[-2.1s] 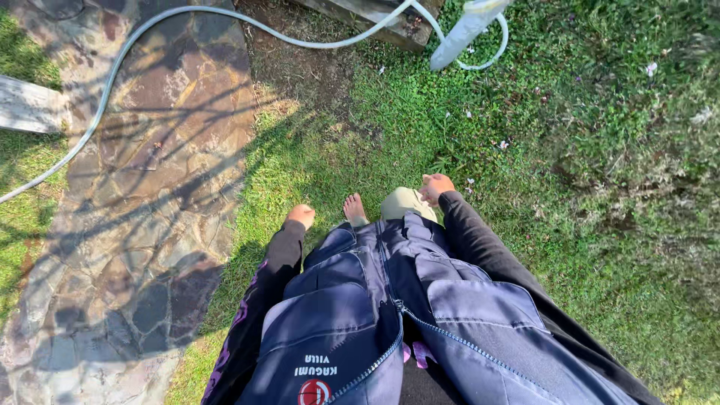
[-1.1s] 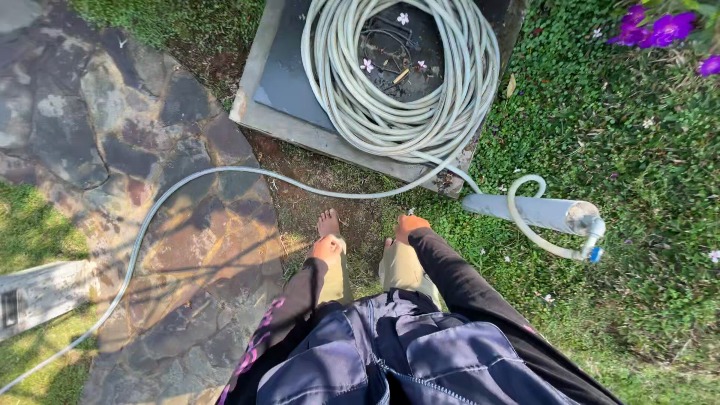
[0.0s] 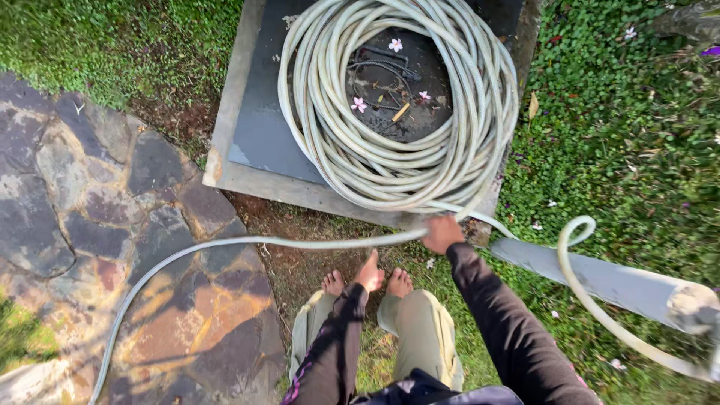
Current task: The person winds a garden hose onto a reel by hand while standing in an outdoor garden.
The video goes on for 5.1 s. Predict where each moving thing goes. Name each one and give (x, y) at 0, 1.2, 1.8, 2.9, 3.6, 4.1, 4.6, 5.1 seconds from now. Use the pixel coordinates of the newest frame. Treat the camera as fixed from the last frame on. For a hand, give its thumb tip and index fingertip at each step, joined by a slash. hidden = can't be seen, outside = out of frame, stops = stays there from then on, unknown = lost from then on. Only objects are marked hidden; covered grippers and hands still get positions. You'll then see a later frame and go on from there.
pale gray garden hose: (396, 163) outside hidden outside outside outside (161, 390) (211, 266)
left hand: (374, 248)/(382, 264) (399, 96)/(394, 92) (202, 166)/(262, 143) (267, 140)/(254, 123) (102, 319)/(12, 326) outside outside (347, 229)/(343, 210)
right hand: (425, 238)/(425, 228) (442, 143)/(430, 121) (389, 100)/(416, 150) outside/(10, 12) outside outside unknown

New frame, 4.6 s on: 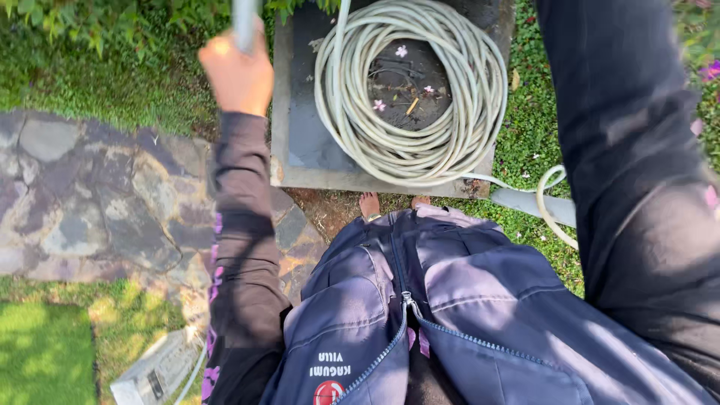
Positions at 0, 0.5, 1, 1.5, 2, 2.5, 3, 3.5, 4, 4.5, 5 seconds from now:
pale gray garden hose: (403, 144) (393, 115) (394, 134) (399, 133) (393, 125) (400, 137) (407, 121) (396, 128) (405, 128) (403, 130) (412, 121)
left hand: (257, 30)/(253, 57) (419, 127)/(412, 119) (304, 200)/(297, 199) (354, 175)/(347, 166) (247, 243)/(235, 250) (269, 59)/(266, 67) (382, 136)/(374, 134) (312, 180)/(308, 183) (350, 177)/(344, 171) (264, 206)/(259, 211) (350, 117)/(340, 112)

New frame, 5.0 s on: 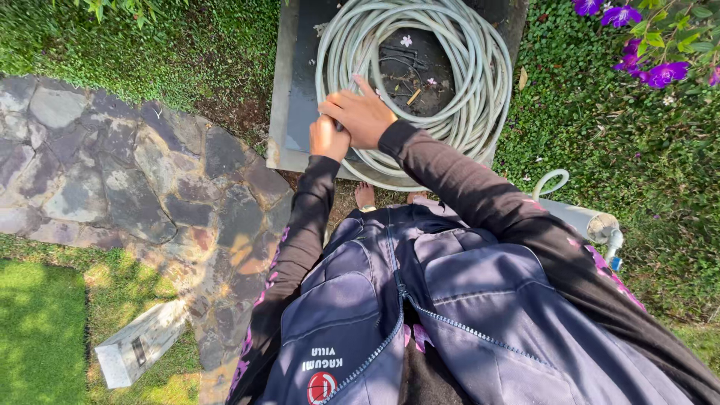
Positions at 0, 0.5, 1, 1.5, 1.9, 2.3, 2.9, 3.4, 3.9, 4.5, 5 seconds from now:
left hand: (347, 122)/(338, 117) (318, 224)/(309, 221) (335, 158)/(328, 154) (379, 157)/(374, 151) (309, 230)/(302, 229) (338, 207)/(333, 203) (317, 294)/(312, 301) (147, 175)/(147, 179) (365, 123)/(353, 113) (342, 256)/(336, 259) (138, 236)/(141, 248)
right hand: (342, 129)/(320, 102) (408, 37)/(404, 28) (411, 94)/(419, 76) (396, 135)/(392, 125) (470, 77)/(468, 63) (345, 206)/(321, 186) (327, 56)/(334, 49) (331, 114)/(341, 85) (366, 36)/(364, 52) outside (390, 49)/(410, 64)

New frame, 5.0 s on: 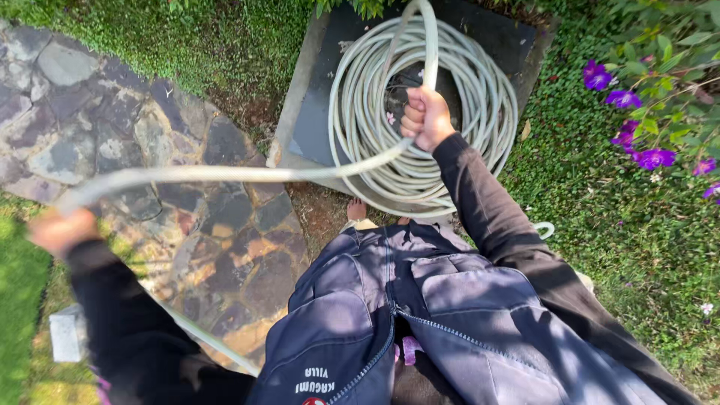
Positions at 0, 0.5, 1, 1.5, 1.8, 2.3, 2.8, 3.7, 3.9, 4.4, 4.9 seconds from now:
pale gray garden hose: (411, 155) (426, 162) (436, 150) (438, 157) (436, 159) (432, 139) (449, 137) (409, 194) (411, 173) (384, 131) (361, 116)
left hand: (121, 202)/(120, 214) (323, 14)/(309, 11) (436, 182)/(433, 173) (397, 182)/(393, 176) (351, 195)/(348, 195) (248, 72)/(247, 85) (468, 125)/(474, 93) (374, 225)/(368, 220) (385, 200)/(381, 204) (372, 136)/(364, 149) (304, 19)/(311, 35)
right hand: (416, 89)/(430, 107) (506, 91)/(498, 107) (513, 96)/(499, 112) (422, 186)/(422, 157) (424, 159)/(421, 151) (444, 151)/(461, 131) (482, 90)/(462, 89) (413, 147)/(408, 156) (417, 161)/(406, 160) (342, 194)/(347, 191) (397, 262)/(400, 264)

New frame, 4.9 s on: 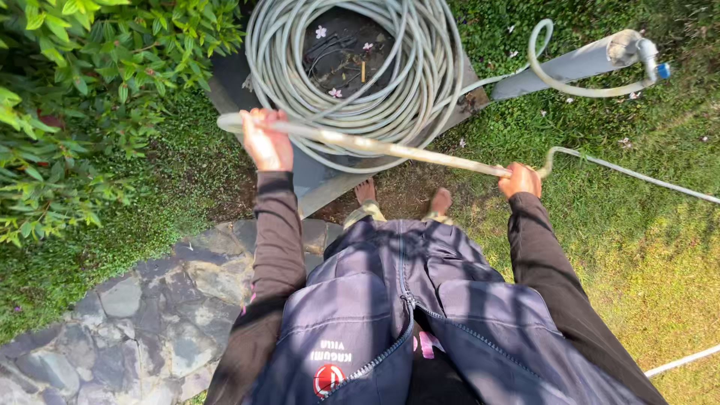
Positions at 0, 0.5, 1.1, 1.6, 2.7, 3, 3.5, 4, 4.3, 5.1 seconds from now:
pale gray garden hose: (351, 116) (354, 118) (355, 109) (356, 111) (351, 113) (356, 109) (369, 100) (358, 109) (357, 107) (364, 103)
left hand: (239, 113)/(255, 116) (463, 161)/(456, 136) (415, 82)/(414, 93) (307, 48)/(286, 22) (460, 138)/(460, 137) (404, 73)/(406, 82) (394, 31)/(393, 47) outside (453, 147)/(447, 148) (372, 39)/(381, 50)
right hand: (501, 169)/(503, 167) (450, 121)/(461, 129) (492, 167)/(493, 164) (552, 199)/(556, 209) (405, 79)/(408, 84) (454, 138)/(454, 132) (477, 128)/(487, 124) (546, 213)/(550, 208) (464, 150)/(471, 152) (573, 223)/(580, 223)

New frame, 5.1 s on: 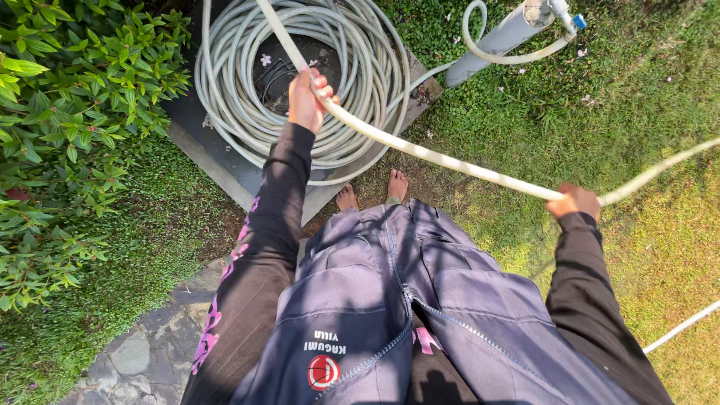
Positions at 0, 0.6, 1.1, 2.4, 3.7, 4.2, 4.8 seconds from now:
left hand: (303, 67)/(314, 74) (444, 159)/(442, 131) (401, 132)/(376, 114) (428, 133)/(420, 109) (431, 155)/(431, 159) (416, 77)/(424, 92) (414, 61)/(397, 56)
right hand: (546, 195)/(553, 194) (514, 136)/(521, 143) (399, 126)/(404, 108) (367, 84)/(390, 90) (389, 100)/(404, 105) (446, 120)/(440, 139) (540, 202)/(541, 203)

